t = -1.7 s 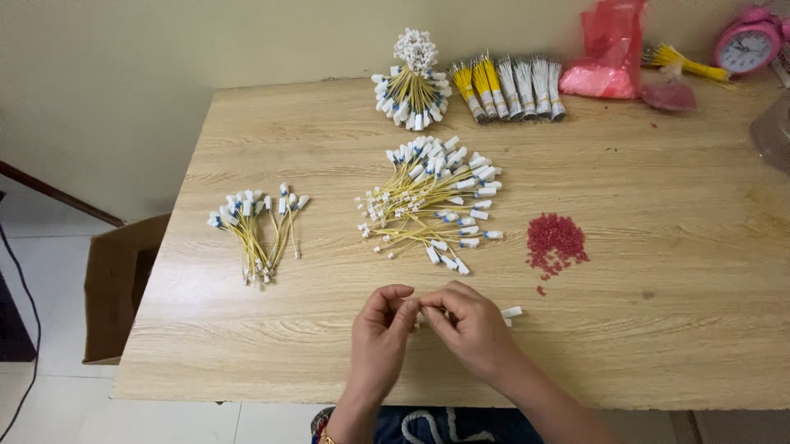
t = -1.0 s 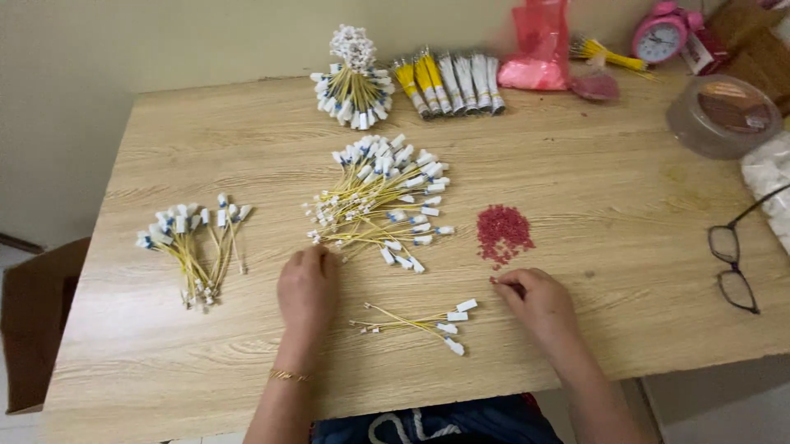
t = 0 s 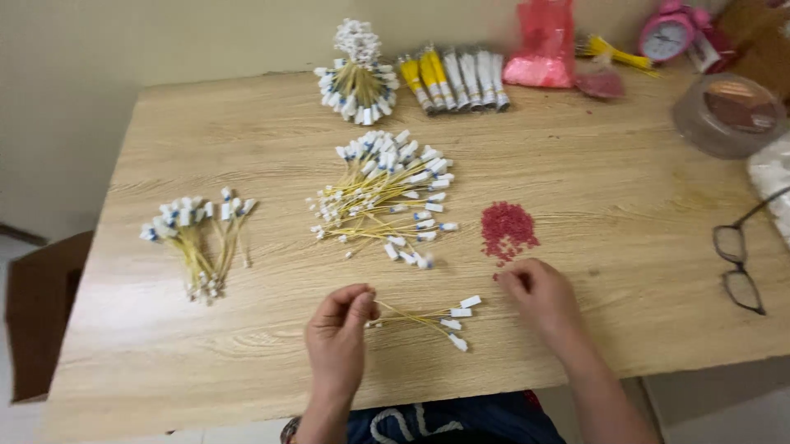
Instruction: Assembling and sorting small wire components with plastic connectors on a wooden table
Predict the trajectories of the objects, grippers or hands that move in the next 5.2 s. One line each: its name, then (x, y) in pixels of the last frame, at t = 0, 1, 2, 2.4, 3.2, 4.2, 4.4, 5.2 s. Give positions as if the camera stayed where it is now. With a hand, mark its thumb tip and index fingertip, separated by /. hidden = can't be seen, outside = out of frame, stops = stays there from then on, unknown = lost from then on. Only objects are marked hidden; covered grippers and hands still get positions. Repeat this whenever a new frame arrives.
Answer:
yellow wire with white connectors: (397, 276) (420, 297) (426, 305) (425, 307) (424, 308) (415, 307) stops
yellow wire with white connectors: hidden hidden hidden hidden (361, 233) (363, 238) (363, 238) (362, 256)
left hand: (369, 298)/(369, 291) (380, 312)/(381, 305) (381, 314)/(372, 303) (379, 315)/(370, 297) (366, 304)/(367, 299) (354, 264)/(351, 260) (349, 260)/(347, 256) (341, 290)/(342, 280)
right hand: (505, 279)/(504, 279) (404, 310)/(400, 297) (389, 317)/(391, 313) (390, 315)/(385, 311) (490, 276)/(490, 268) (508, 280)/(508, 274) (498, 279)/(501, 272) (454, 302)/(451, 282)

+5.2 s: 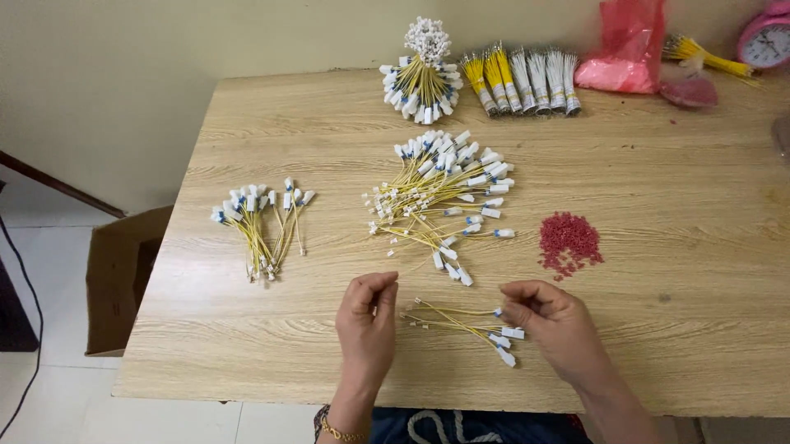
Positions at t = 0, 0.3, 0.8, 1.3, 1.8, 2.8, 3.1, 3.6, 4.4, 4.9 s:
yellow wire with white connectors: (417, 255) (425, 263) (430, 268) (419, 280) (438, 295) (453, 314) (459, 315) (462, 318) (438, 302) (439, 302)
left hand: (392, 286)/(394, 276) (397, 287)/(397, 277) (405, 292)/(404, 283) (404, 288)/(397, 280) (406, 291)/(395, 274) (405, 295)/(395, 281) (405, 292)/(393, 283) (409, 298)/(397, 287) stops
right hand: (504, 311)/(502, 290) (484, 323)/(487, 312) (466, 331)/(469, 322) (422, 297)/(424, 290) (408, 294)/(408, 292) (411, 298)/(407, 291) (415, 299)/(410, 294) (417, 299)/(411, 295) (421, 297)/(419, 294) (423, 296)/(419, 294)

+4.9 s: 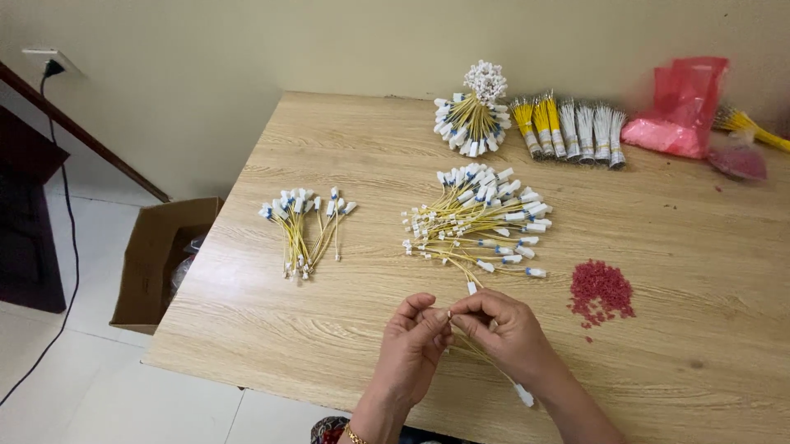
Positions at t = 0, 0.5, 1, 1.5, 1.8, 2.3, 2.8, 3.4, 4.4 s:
yellow wire with white connectors: (480, 322) (481, 328) (483, 337) (490, 345) (487, 334) (516, 329) stops
yellow wire with white connectors: hidden hidden hidden hidden hidden hidden (469, 245) (470, 246) (452, 305)
left hand: (443, 315)/(430, 301) (439, 317)/(430, 307) (439, 323)/(429, 307) (440, 327)/(434, 315) (445, 322)/(445, 311) (440, 264)/(441, 251) (420, 257)/(422, 247) (417, 256)/(416, 245) (411, 305)/(408, 295)
right hand: (455, 318)/(452, 316) (449, 320)/(446, 317) (453, 323)/(448, 325) (450, 326)/(448, 340) (467, 325)/(463, 321) (506, 333)/(492, 322) (601, 367)/(604, 350) (593, 340)/(595, 342) (620, 339)/(618, 347)

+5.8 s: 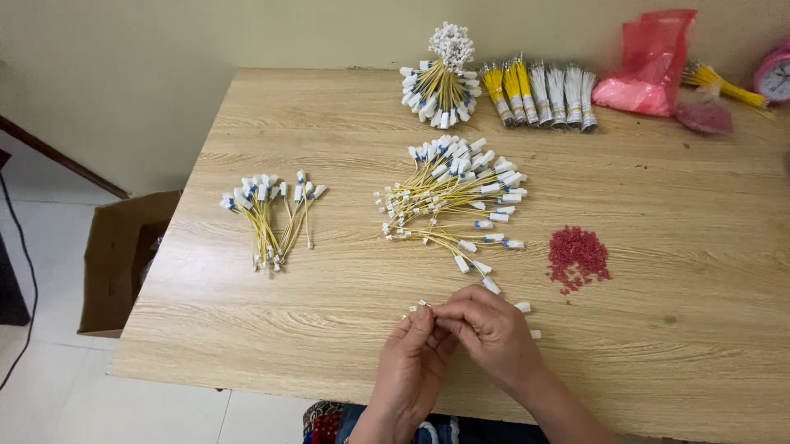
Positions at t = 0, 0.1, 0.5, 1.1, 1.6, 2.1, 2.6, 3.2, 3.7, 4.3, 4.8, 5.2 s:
yellow wire with white connectors: hidden hidden hidden hidden hidden hidden hidden (448, 234) (446, 234) (450, 248) (473, 291) (495, 298)
left hand: (424, 310)/(428, 317) (425, 310)/(431, 318) (434, 312)/(440, 321) (438, 314)/(443, 320) (430, 295)/(434, 302) (394, 232)/(395, 225) (383, 244)/(399, 222) (400, 230)/(399, 225) (402, 224)/(406, 219) (411, 254)/(413, 250) (427, 277)/(419, 271) (439, 286)/(426, 267)
right hand: (442, 319)/(432, 311) (440, 318)/(434, 311) (445, 321)/(442, 315) (455, 319)/(445, 316) (447, 304)/(439, 301) (587, 310)/(580, 300) (573, 307)/(575, 307) (611, 307)/(611, 292) (610, 311)/(613, 303) (596, 312)/(597, 304) (459, 300)/(455, 287) (451, 291)/(442, 282)

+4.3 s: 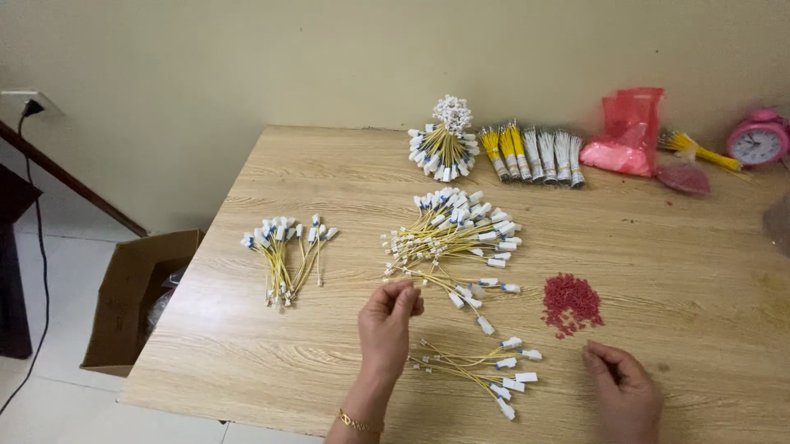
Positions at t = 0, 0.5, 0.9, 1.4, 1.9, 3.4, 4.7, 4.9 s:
yellow wire with white connectors: (449, 286) (470, 329) (491, 336) (491, 336) (490, 339) (488, 336) stops
left hand: (413, 291)/(415, 288) (428, 313)/(420, 307) (439, 322)/(427, 305) (443, 320)/(434, 301) (441, 318)/(432, 300) (449, 328)/(446, 311) (417, 276)/(410, 270) (422, 269)/(421, 264)
right hand: (591, 356)/(591, 348) (456, 334)/(452, 321) (449, 326)/(440, 317) (451, 323)/(446, 316) (449, 324)/(451, 320) (457, 331)/(455, 326) (585, 353)/(580, 344) (569, 346)/(570, 337)

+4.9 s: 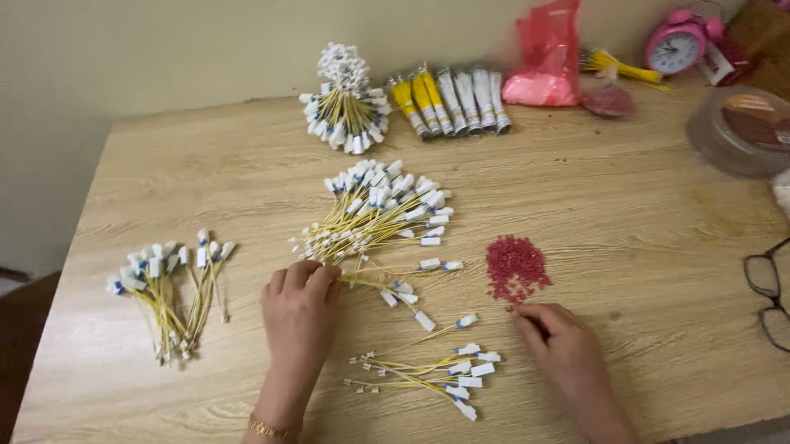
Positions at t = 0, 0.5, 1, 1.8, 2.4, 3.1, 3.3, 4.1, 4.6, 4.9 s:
yellow wire with white connectors: (430, 335) (430, 335) (430, 335) (430, 335) (430, 335) (430, 335) (430, 335) (427, 336) (413, 323) (429, 321)
yellow wire with white connectors: (389, 270) (389, 270) (389, 270) (396, 277) (376, 292) (387, 288) (386, 312) stops
left hand: (339, 279)/(336, 273) (333, 312)/(331, 293) (332, 321)/(329, 318) (351, 298)/(350, 292) (350, 324)/(349, 311) (349, 328)/(351, 317) (351, 333)/(354, 324) (368, 339)/(372, 328) (371, 344)/(374, 332) (380, 344)/(382, 334)
right hand: (519, 323)/(518, 311) (507, 308)/(499, 292) (487, 289)/(490, 290) (510, 296)/(514, 291) (491, 289)/(490, 288) (510, 280)/(500, 271) (508, 283)/(502, 277) (485, 309)/(480, 303) (429, 336)/(427, 326) (430, 340)/(421, 330)

